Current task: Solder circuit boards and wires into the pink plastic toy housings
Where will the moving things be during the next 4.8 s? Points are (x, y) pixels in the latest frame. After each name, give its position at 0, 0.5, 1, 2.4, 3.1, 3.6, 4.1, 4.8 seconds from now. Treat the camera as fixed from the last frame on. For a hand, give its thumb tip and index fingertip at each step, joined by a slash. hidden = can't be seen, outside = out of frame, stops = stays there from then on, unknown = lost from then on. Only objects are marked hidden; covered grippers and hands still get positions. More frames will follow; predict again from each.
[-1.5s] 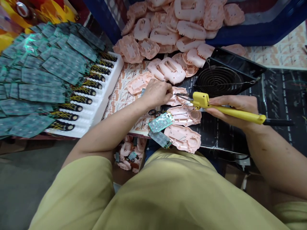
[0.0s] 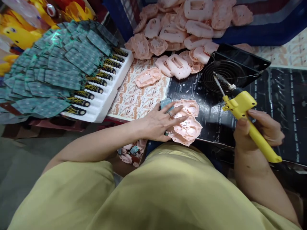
yellow soldering gun: (241, 105) (231, 110) (242, 113) (203, 116) (212, 112) (211, 114) (207, 113) (208, 114)
pink plastic housing: (148, 77) (148, 77) (159, 79) (191, 122) (196, 119) (196, 120) (193, 120) (191, 120)
pink plastic housing: (165, 66) (165, 66) (165, 66) (156, 75) (162, 95) stops
pink plastic housing: (178, 66) (178, 66) (178, 66) (158, 94) (151, 140) (156, 142) (135, 103) (141, 92)
left hand: (170, 137)/(185, 117) (112, 158)/(121, 139) (158, 84)/(158, 76) (155, 79)/(155, 76) (157, 102)/(157, 98) (154, 149)/(153, 144) (130, 98)/(130, 91) (134, 95)/(136, 87)
right hand: (236, 119)/(249, 113) (226, 121)/(237, 118) (221, 135)/(232, 122) (192, 138)/(194, 131) (197, 134)/(199, 128) (197, 135)/(198, 128) (196, 132)/(196, 128) (198, 131)/(197, 127)

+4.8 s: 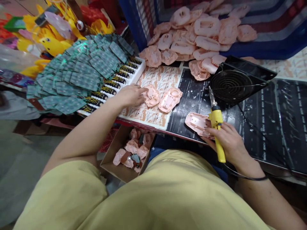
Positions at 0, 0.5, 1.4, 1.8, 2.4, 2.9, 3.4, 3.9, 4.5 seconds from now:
yellow soldering gun: (216, 119) (215, 118) (203, 114) (214, 115) (212, 114) (212, 113) (249, 121) (242, 141) (223, 137)
pink plastic housing: (199, 125) (198, 124) (189, 125) (188, 126) (187, 126) (187, 125) (190, 124) stops
pink plastic housing: (170, 100) (170, 100) (190, 105) stops
pink plastic housing: (150, 96) (158, 88) (183, 89) stops
green and brown wired circuit board: hidden hidden hidden hidden hidden (117, 99) (160, 127) hidden hidden
left hand: (144, 98)/(146, 91) (160, 91)/(155, 92) (185, 108)/(189, 96) (155, 103)/(158, 100) (111, 80)/(111, 85) (103, 73)/(104, 79) (178, 116)/(177, 118) (183, 119)/(184, 121) (183, 119)/(183, 121)
right hand: (205, 136)/(205, 131) (205, 136)/(205, 131) (196, 134)/(193, 127) (203, 129)/(201, 120) (201, 128)/(200, 120) (202, 127)/(200, 120) (225, 142)/(228, 134) (243, 152)/(253, 142) (227, 148)/(233, 148)

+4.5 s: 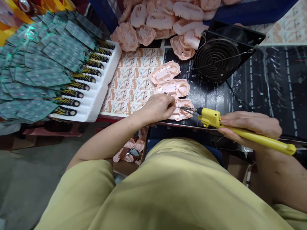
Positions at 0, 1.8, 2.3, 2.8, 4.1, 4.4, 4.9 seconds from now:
yellow soldering gun: (211, 118) (222, 125) (207, 100) (194, 78) (183, 63) (180, 50) (186, 44)
green and brown wired circuit board: hidden hidden hidden hidden (132, 80) (155, 86) (157, 91)
left hand: (171, 107)/(171, 109) (173, 112)/(171, 113) (174, 112)/(173, 114) (108, 71)/(110, 75) (125, 47)/(128, 60) (161, 54)/(155, 66) (169, 87)/(170, 87)
right hand: (216, 129)/(221, 128) (224, 137)/(228, 136) unknown

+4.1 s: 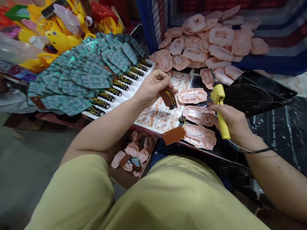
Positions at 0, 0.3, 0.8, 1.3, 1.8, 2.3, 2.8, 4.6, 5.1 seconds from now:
yellow soldering gun: (218, 95) (227, 89) (237, 87) (248, 105) (245, 133) (235, 128) (246, 132) hidden hidden
green and brown wired circuit board: (168, 98) (191, 110) (191, 114) (179, 105) (171, 99) (171, 98) (171, 99) hidden (182, 106)
left hand: (174, 74)/(169, 81) (209, 87)/(195, 92) (203, 113)/(204, 113) (193, 108)/(194, 109) (196, 110)/(195, 110) (197, 111)/(195, 111) (196, 111)/(195, 111) (199, 99)/(195, 98) unknown
right hand: (207, 116)/(207, 110) (205, 117)/(214, 107) (212, 113)/(217, 110) (226, 126)/(230, 120) (245, 143)/(261, 133) (237, 141)/(244, 136) (249, 146)/(261, 140) unknown

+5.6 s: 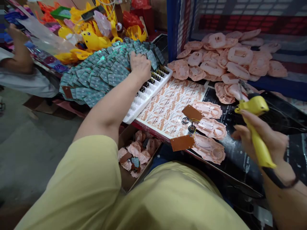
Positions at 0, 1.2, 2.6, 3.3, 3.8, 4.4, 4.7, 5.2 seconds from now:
yellow soldering gun: (253, 107) (235, 86) (249, 130) (244, 126) (246, 127) (248, 123) stops
green and brown wired circuit board: hidden (195, 105) hidden hidden hidden hidden hidden (184, 101)
right hand: (235, 128)/(240, 114) (212, 108)/(220, 101) (251, 140)/(261, 131) (246, 136)/(250, 134) (250, 135)/(254, 134) (247, 134)/(261, 122) (247, 134)/(258, 122) (248, 134)/(262, 121)

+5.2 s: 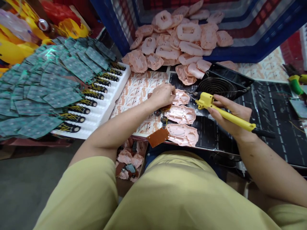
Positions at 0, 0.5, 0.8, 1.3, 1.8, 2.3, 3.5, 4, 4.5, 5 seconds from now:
yellow soldering gun: (205, 101) (207, 104) (206, 103) (214, 103) (240, 118) (197, 129) (232, 159) (226, 147) (260, 119) (298, 120)
pink plastic housing: (182, 135) (182, 135) (182, 135) (182, 135) (182, 135) (180, 137) (156, 132) (128, 160) hidden hidden
pink plastic housing: (180, 114) (180, 114) (180, 114) (180, 114) (180, 114) (180, 117) (143, 133) (120, 156) hidden hidden
pink plastic housing: (179, 97) (179, 97) (179, 97) (179, 97) (181, 99) (175, 99) (131, 117) (107, 150) hidden hidden
green and brown wired circuit board: (158, 137) (158, 137) (158, 137) (158, 137) (158, 137) (158, 137) (124, 142) (107, 165) hidden hidden
green and brown wired circuit board: (166, 107) (166, 107) (166, 107) (166, 107) (166, 107) (165, 109) (139, 139) hidden hidden hidden
green and brown wired circuit board: (150, 96) hidden hidden hidden hidden (160, 104) (138, 132) hidden hidden hidden
left hand: (173, 95)/(173, 96) (174, 97)/(175, 97) (174, 97)/(175, 97) (174, 97)/(175, 97) (176, 97)/(177, 91) (167, 114)/(164, 95) (131, 142)/(131, 125) (114, 160)/(114, 151) (147, 168)/(150, 164) (196, 54)/(185, 52)
right hand: (208, 110)/(213, 95) (210, 112)/(214, 103) (210, 112)/(213, 107) (216, 112)/(219, 107) (227, 140)/(238, 121) (189, 147)/(190, 142) (210, 140)/(216, 126) (205, 135)/(209, 131) (224, 131)/(230, 129) (248, 127)/(268, 125)

